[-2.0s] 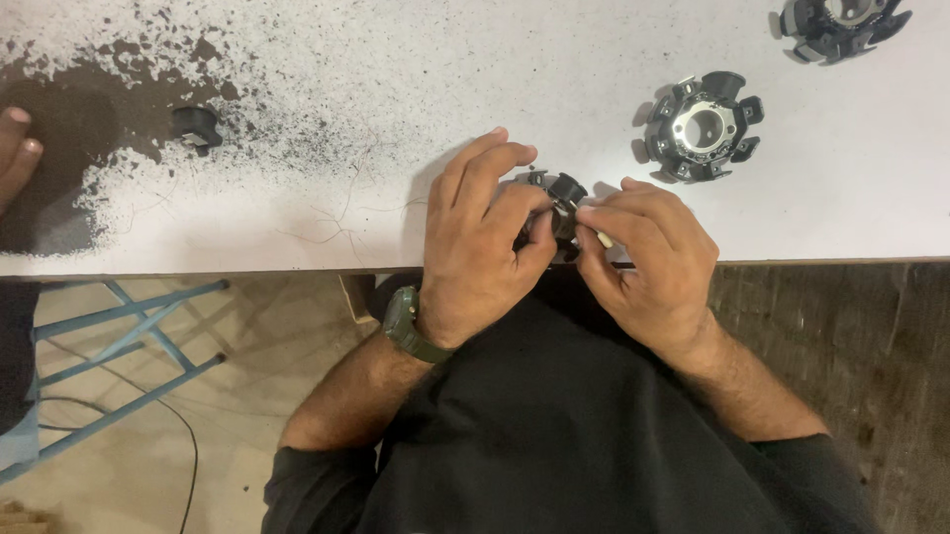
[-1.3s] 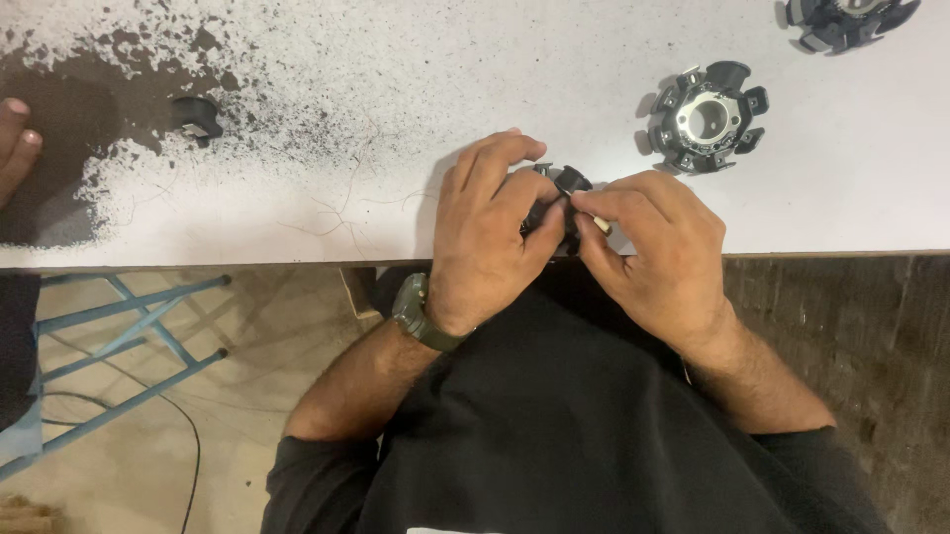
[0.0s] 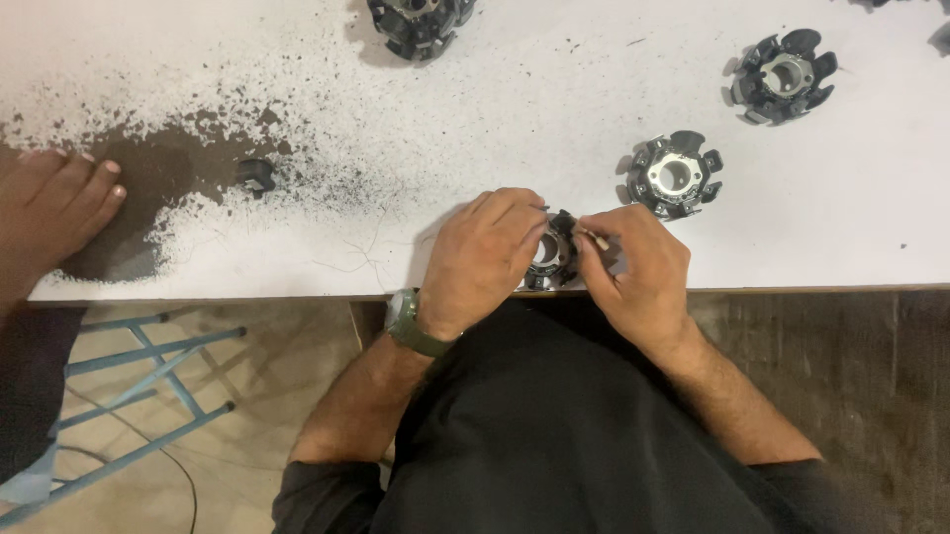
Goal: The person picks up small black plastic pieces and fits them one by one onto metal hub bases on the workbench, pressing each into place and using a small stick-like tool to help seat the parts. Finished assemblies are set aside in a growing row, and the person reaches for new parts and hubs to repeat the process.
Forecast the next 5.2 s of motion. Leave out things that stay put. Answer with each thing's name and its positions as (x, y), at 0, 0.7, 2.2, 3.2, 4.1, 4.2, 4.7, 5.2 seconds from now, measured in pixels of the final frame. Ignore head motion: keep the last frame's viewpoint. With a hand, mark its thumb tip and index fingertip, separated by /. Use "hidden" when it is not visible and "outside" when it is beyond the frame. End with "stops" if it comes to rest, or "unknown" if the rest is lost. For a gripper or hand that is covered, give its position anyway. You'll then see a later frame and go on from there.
small cream-handled blade tool: (592, 237) (592, 241) (588, 249) (608, 218) (513, 229) (532, 224) (642, 197) (589, 231)
black spoked stator with metal hub: (543, 251) (547, 251) (553, 250) (597, 232) (712, 158) stops
black spoked stator with metal hub: (419, 15) (419, 15) (419, 15) (419, 15) (440, 54) (442, 54) (536, 208) (550, 233)
left hand: (544, 230)/(544, 214) (532, 237)/(529, 210) (540, 254)/(541, 233) (559, 259)/(562, 230) (453, 128)/outside (462, 119)/outside (579, 243)/(530, 143) (548, 218)/(538, 207)
right hand: (580, 233)/(588, 222) (575, 240)/(583, 224) (578, 248)/(580, 236) (606, 223)/(609, 214) (512, 240)/(505, 225) (445, 301)/(429, 293) (653, 218)/(655, 204) (580, 228)/(586, 218)

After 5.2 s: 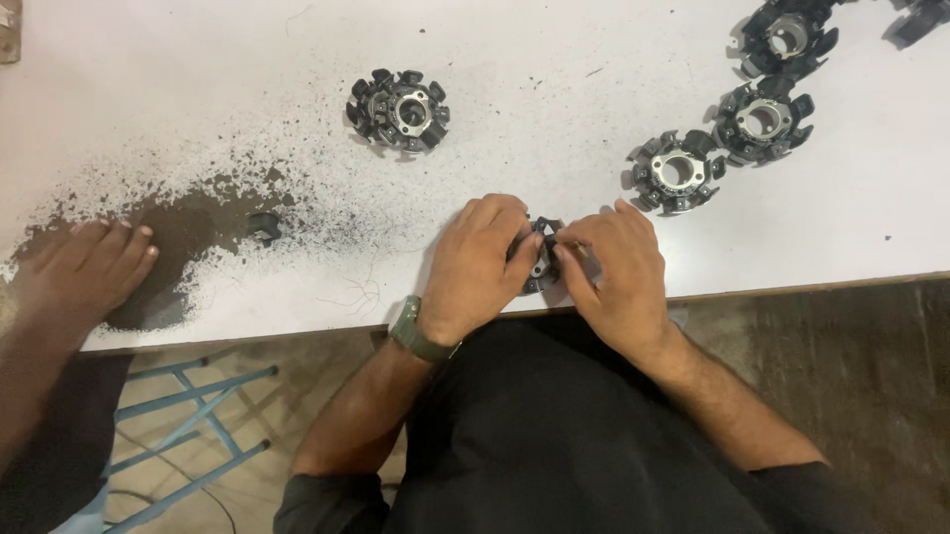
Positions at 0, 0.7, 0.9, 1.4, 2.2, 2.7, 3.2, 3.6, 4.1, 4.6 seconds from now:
small cream-handled blade tool: (570, 249) (579, 253) (580, 265) (578, 282) (576, 280) (575, 278) (576, 274) (569, 268) (579, 258) (576, 258)
black spoked stator with metal hub: (531, 255) (536, 263) (536, 266) (536, 272) (534, 271) (538, 272) (541, 269) (543, 268) (536, 274) (537, 276)
left hand: (532, 241)/(522, 231) (546, 265)/(540, 243) (541, 268)/(537, 249) (541, 275)/(537, 259) (538, 274)/(536, 258) (545, 275)/(540, 262) (543, 270)/(538, 258) (544, 270)/(539, 260) (529, 264)/(526, 236) (533, 274)/(536, 259)
right hand: (563, 247)/(566, 238) (572, 257)/(585, 234) (572, 268)/(581, 248) (567, 286)/(570, 266) (565, 279)/(569, 269) (567, 279)/(567, 264) (569, 274)/(573, 266) (569, 271)/(571, 267) (573, 259)/(580, 249) (562, 256)/(567, 244)

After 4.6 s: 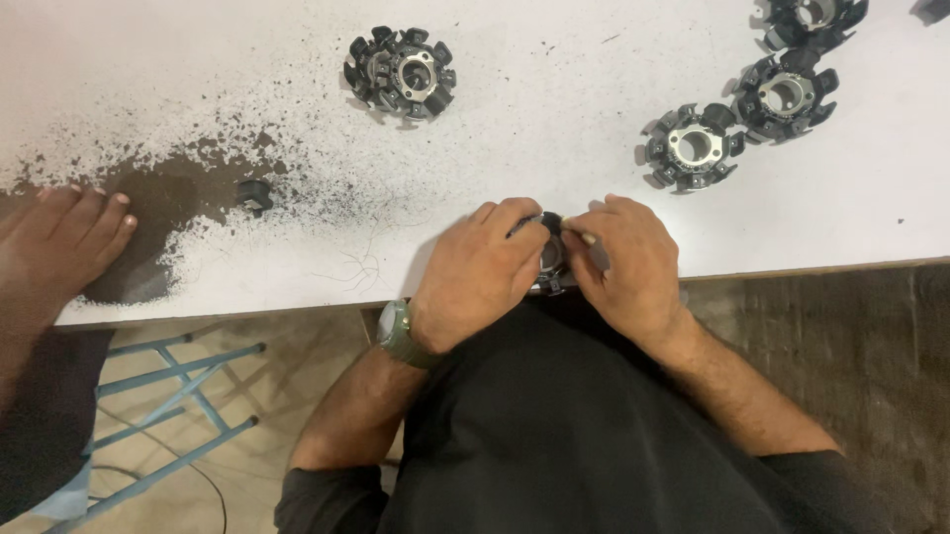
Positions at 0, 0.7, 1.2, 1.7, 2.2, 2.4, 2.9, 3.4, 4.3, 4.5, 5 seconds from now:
small cream-handled blade tool: (582, 236) (581, 257) (576, 253) (567, 247) (682, 154) (697, 147) (620, 230) (584, 230) (580, 249) stops
black spoked stator with metal hub: (542, 254) (549, 258) (556, 253) (554, 254) (652, 167) (661, 163) stops
black spoked stator with metal hub: (416, 74) (416, 74) (416, 74) (416, 74) (411, 69) (413, 69) (527, 225) (540, 241) stops
left hand: (537, 252)/(541, 236) (529, 255)/(530, 232) (538, 254)/(534, 231) (536, 256)/(534, 232) (463, 124)/(406, 3) (431, 113)/(455, 0) (566, 273)/(500, 158) (558, 296)/(537, 181) (542, 244)/(534, 229) stops
right hand: (566, 234)/(574, 221) (571, 257)/(574, 245) (568, 254)/(573, 247) (568, 251)/(567, 249) (672, 154)/(686, 152) (696, 155)/(709, 152) (619, 242)/(625, 237) (577, 239)/(579, 224) (572, 252)/(576, 234) (573, 256)/(571, 239) (569, 248)/(564, 233)

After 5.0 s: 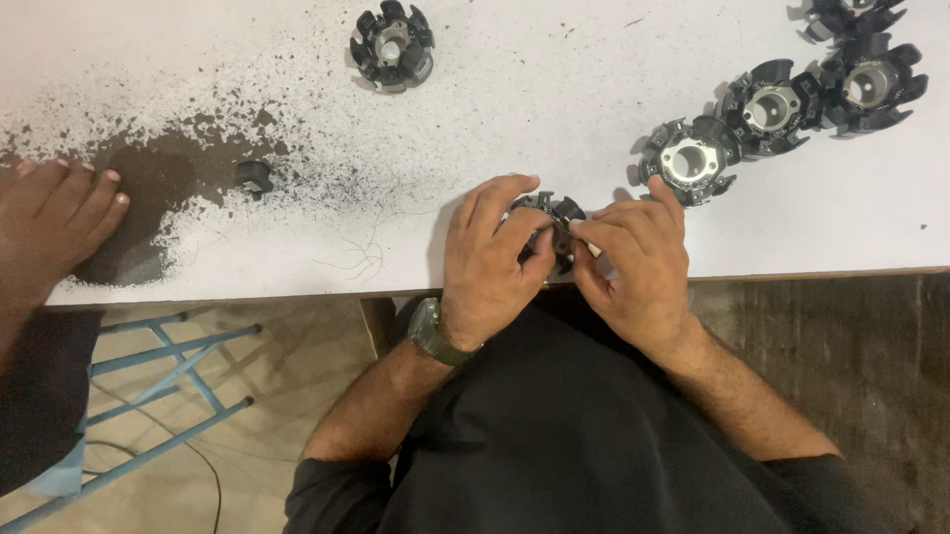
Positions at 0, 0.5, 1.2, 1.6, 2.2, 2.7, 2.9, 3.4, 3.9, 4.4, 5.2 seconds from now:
left hand: (545, 235)/(544, 219) (558, 233)/(547, 228) (551, 242)/(542, 221) (546, 238)/(544, 223) (547, 247)/(545, 237) (548, 235)/(539, 226) (547, 234)/(543, 222) (539, 230)/(527, 223) (521, 227)/(518, 212) (528, 216)/(528, 203) (530, 239)/(531, 215)
right hand: (578, 242)/(576, 226) (586, 239)/(584, 224) (583, 241)/(587, 229) (583, 242)/(581, 231) (582, 242)/(580, 231) (581, 242)/(588, 230) (578, 240)/(583, 231) (578, 238)/(583, 229) (578, 222)/(584, 212) (570, 237)/(575, 226) (562, 237)/(569, 232)

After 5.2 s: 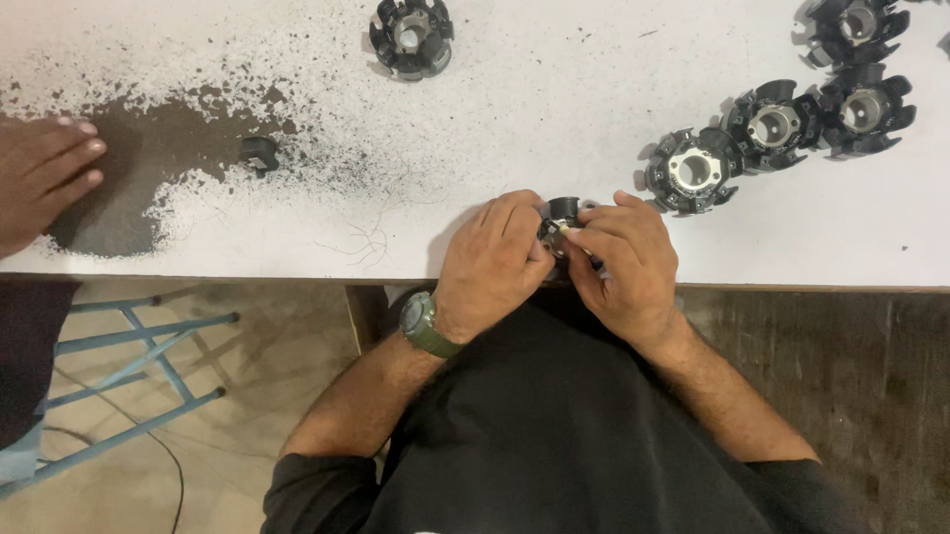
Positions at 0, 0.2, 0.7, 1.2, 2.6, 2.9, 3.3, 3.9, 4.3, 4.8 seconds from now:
small cream-handled blade tool: (576, 239) (576, 235) (579, 235) (584, 203) (589, 216) (583, 217) (586, 228) (580, 244) stops
black spoked stator with metal hub: (561, 239) (562, 239) (565, 237) (573, 215) (611, 108) stops
black spoked stator with metal hub: (411, 36) (411, 36) (411, 36) (411, 36) (543, 236) stops
left hand: (533, 239)/(537, 214) (535, 240)/(537, 216) (538, 242)/(540, 215) (512, 265)/(508, 258) (524, 229)/(527, 210) (537, 234)/(531, 214) (544, 246)/(534, 215) (545, 244)/(535, 225) (539, 241)/(538, 224) (551, 242)/(543, 231)
right hand: (566, 239)/(575, 233) (568, 238)/(577, 232) (571, 234)/(580, 233) (584, 210)/(588, 201) (589, 228)/(597, 216) (579, 227)/(587, 212) (583, 238)/(592, 222) (574, 249)/(583, 231) (573, 250)/(579, 237) (572, 244)/(576, 231)

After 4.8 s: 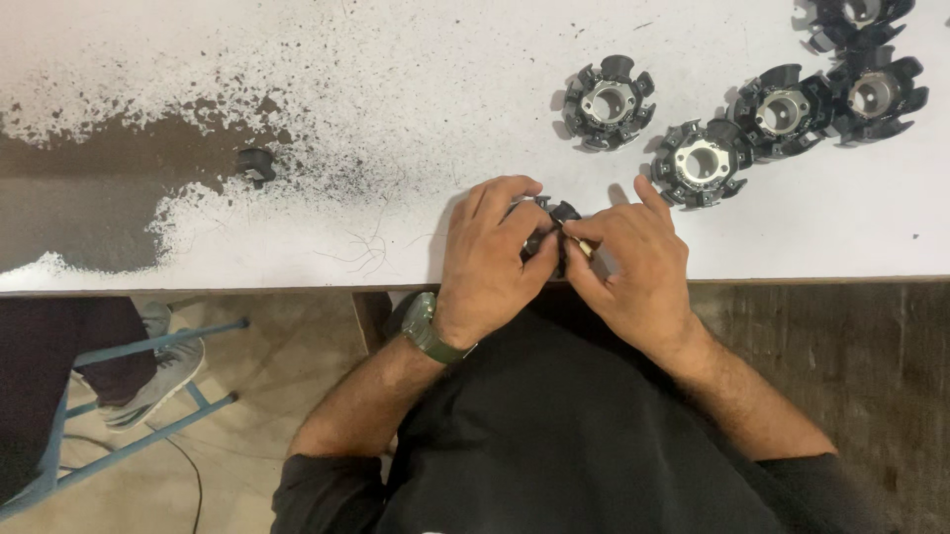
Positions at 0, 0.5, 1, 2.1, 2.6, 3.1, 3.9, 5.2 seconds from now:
small cream-handled blade tool: (579, 242) (584, 242) (604, 233) (573, 239) (573, 243) (626, 211) (637, 224) hidden
black spoked stator with metal hub: (701, 163) (701, 163) (701, 163) (701, 163) (701, 163) (701, 163) (863, 118) outside
black spoked stator with metal hub: (545, 237) (547, 236) (539, 238) (542, 242) (546, 243) (557, 246) (657, 89) (928, 126)
left hand: (551, 241)/(543, 229) (549, 238)/(544, 224) (519, 227)/(506, 199) (530, 227)/(530, 210) (532, 239)/(532, 216) (578, 289)/(554, 182) (658, 145)/(666, 14) (865, 185)/outside
right hand: (573, 242)/(576, 229) (575, 241)/(578, 230) (593, 233)/(602, 223) (567, 239)/(568, 228) (564, 239)/(568, 231) (619, 222)/(623, 206) (773, 164)/(820, 143) outside

